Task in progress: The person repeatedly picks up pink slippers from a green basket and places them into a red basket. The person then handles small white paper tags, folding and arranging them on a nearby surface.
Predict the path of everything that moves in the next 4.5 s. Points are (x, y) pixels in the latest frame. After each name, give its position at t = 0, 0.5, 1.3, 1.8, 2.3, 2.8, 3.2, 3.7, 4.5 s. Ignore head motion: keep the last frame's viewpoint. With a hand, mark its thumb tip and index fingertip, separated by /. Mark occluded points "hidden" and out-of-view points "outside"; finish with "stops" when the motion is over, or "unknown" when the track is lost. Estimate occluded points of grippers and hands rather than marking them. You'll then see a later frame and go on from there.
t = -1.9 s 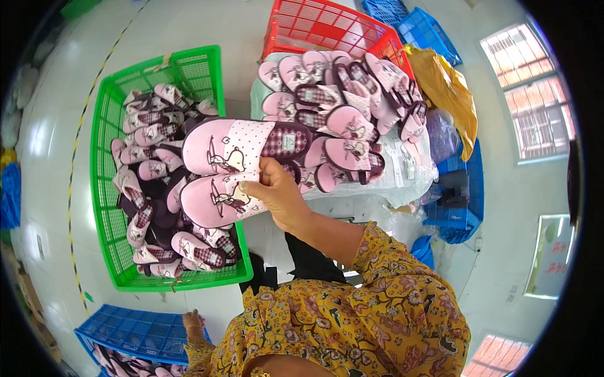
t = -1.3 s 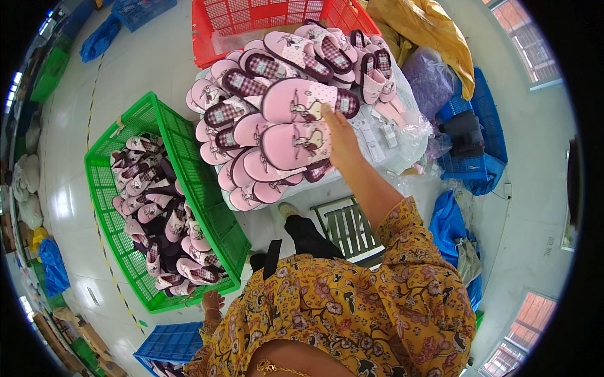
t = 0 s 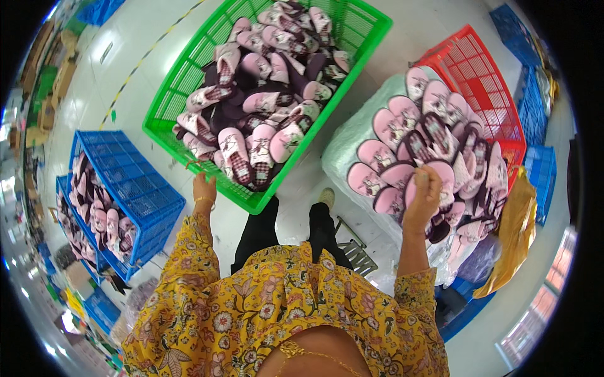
pink slipper with plaid insole: hidden (252, 98) (267, 104) (266, 125) (271, 109) stops
pink slipper with plaid insole: hidden hidden hidden (266, 93) (269, 93) (275, 92) (251, 97) stops
pink slipper with plaid insole: hidden hidden hidden hidden hidden hidden hidden (283, 104) (272, 69)
left hand: (215, 178)/(205, 173) (181, 145)/(163, 146) (179, 152)/(161, 154) stops
right hand: (422, 176)/(424, 169) (279, 110)/(281, 108) (280, 108)/(282, 108) (270, 120)/(280, 119) (266, 105)/(263, 90) (275, 98)/(276, 97) (261, 111)/(267, 103) (269, 123)/(272, 121) (275, 62)/(271, 60)

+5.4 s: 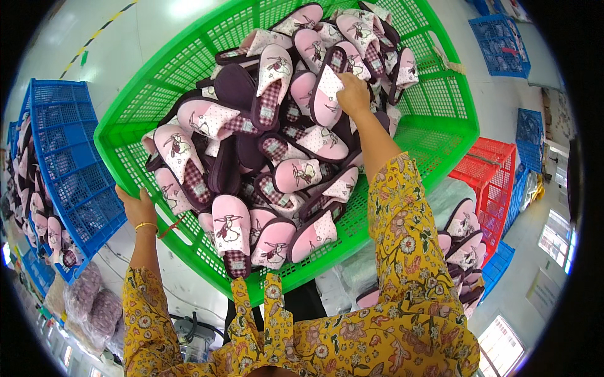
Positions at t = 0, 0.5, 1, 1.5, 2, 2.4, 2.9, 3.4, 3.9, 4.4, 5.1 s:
pink slipper with plaid insole: (302, 174) (302, 174) (302, 174) (302, 174) (302, 174) (302, 174) (302, 174) (302, 174) (302, 174) (299, 175) (321, 123)
pink slipper with plaid insole: (327, 88) (298, 98) (233, 79) (231, 89) stops
pink slipper with plaid insole: (319, 140) (319, 140) (319, 140) (319, 140) (307, 138) (323, 141) (335, 109) (339, 118) (339, 98) (339, 85) (339, 85)
right hand: (342, 90)/(341, 80) (321, 95)/(318, 94) (246, 86)/(247, 89) (243, 122)/(252, 112) (314, 134)/(309, 130) (336, 140)/(335, 141) (330, 128)/(330, 122) (344, 115)/(327, 118) (335, 102)/(332, 115) (310, 158)/(318, 155) (335, 131)/(333, 127)

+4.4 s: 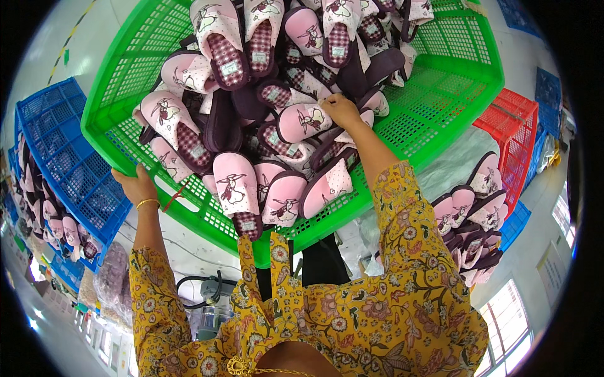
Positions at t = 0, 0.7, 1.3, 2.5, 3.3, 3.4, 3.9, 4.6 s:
pink slipper with plaid insole: (308, 121) (325, 62) (308, 9) (311, 7) (311, 7) (311, 7) outside (425, 309)
pink slipper with plaid insole: (283, 97) (283, 97) (283, 97) (308, 91) (291, 59) (267, 26) (272, 14) (368, 348)
left hand: (138, 164)/(113, 169) (139, 166)/(113, 169) (138, 166)/(113, 169) (137, 165)/(112, 169) (140, 165)/(115, 168) (139, 168)/(114, 171) (141, 166)/(116, 167) (159, 184)/(150, 171)
right hand: (320, 102)/(328, 98) (343, 70)/(342, 66) (327, 18)/(327, 15) (321, 118)/(316, 111) (323, 55)/(323, 58) (303, 22)/(301, 25) (307, 8)/(309, 13) (388, 325)/(390, 313)

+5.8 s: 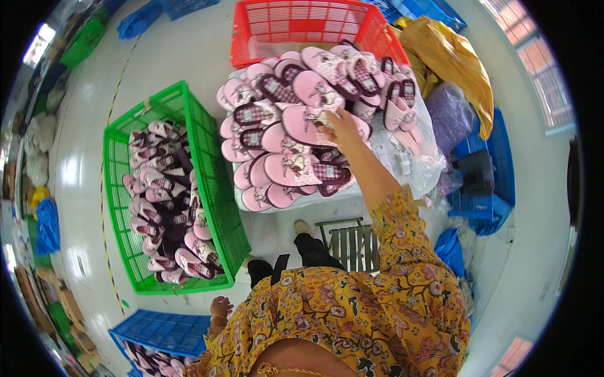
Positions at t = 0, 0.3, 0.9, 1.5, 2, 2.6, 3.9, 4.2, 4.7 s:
pink slipper with plaid insole: (321, 94) (321, 127) stops
pink slipper with plaid insole: (316, 126) (305, 165) stops
pink slipper with plaid insole: (152, 179) (152, 179) (152, 179) (152, 179) (152, 179) (152, 179) (168, 175) (173, 168) (147, 188)
pink slipper with plaid insole: hidden hidden (159, 191) (159, 191) (159, 191) (162, 189) (162, 197) (169, 192) (139, 212)
left hand: (225, 299)/(223, 296) (216, 298)/(214, 297) (163, 282)/(154, 289) (165, 290)/(162, 300) (166, 293)/(163, 300) (164, 294)/(161, 302) (166, 293)/(162, 303) (167, 294)/(163, 303) (166, 288)/(164, 298)
right hand: (327, 112)/(332, 112) (288, 151)/(290, 145) (169, 206)/(171, 207) (165, 191)/(166, 189) (197, 199)/(198, 194) (201, 203)/(201, 194) (172, 185)/(180, 178) (174, 182)/(178, 175) (153, 201)/(153, 195)

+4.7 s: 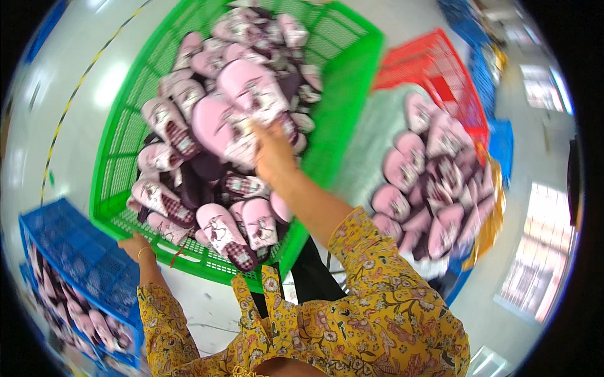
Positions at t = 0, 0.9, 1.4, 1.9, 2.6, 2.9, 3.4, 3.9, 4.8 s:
pink slipper with plaid insole: (257, 96) (503, 234) (486, 192) (483, 193) (483, 193) (483, 193) (483, 193) (483, 193) hidden
pink slipper with plaid insole: (229, 132) (497, 272) (486, 200) (484, 199) (484, 199) (484, 199) (484, 199) (484, 199) hidden
left hand: (135, 231)/(123, 242) (190, 279)/(188, 282) (224, 278)/(220, 278) (230, 270)/(224, 270) (267, 225)/(259, 222) (272, 219)/(263, 218) (246, 231)/(240, 229) (275, 249)/(272, 253) (358, 248)/(358, 239)
right hand: (253, 125)/(255, 116) (492, 254)/(491, 243) (488, 192)/(485, 187) (480, 226)/(475, 222) (365, 306)/(362, 308) (370, 286)/(366, 286) (372, 274)/(369, 273) (373, 269)/(374, 268) (395, 269)/(394, 266)

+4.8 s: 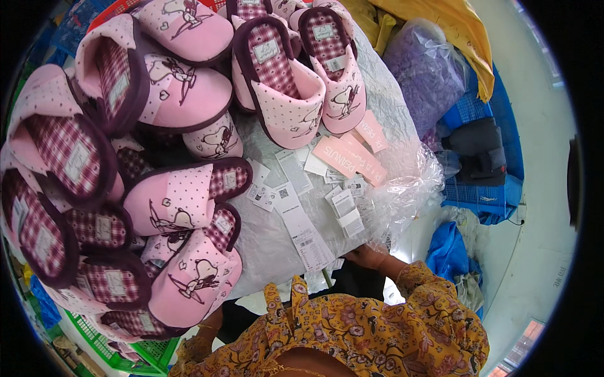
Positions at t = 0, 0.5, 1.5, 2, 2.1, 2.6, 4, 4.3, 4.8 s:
stack of pink paper tags: (352, 158) (352, 158) (352, 158) (336, 141) (337, 141) (358, 160) (390, 162) (386, 155) (387, 158)
clear plastic bag of tag fasteners: (406, 188) (406, 188) (406, 188) (406, 188) (406, 188) (406, 188) (409, 163) (409, 169) (416, 149)
left hand: (220, 298)/(213, 288) (226, 290)/(224, 290) (245, 301)/(243, 301) (250, 295)/(247, 295) (251, 294)/(248, 294) (307, 284)/(304, 277) (396, 166)/(395, 164) (393, 158)/(391, 154) (395, 162)/(393, 156)
right hand: (345, 256)/(345, 249) (347, 248)/(353, 244) (397, 344)/(396, 336) (347, 157)/(346, 147) (353, 155)/(352, 149) (377, 168)/(378, 165) (396, 194)/(410, 174) (401, 202)/(415, 189) (380, 219)/(385, 216)

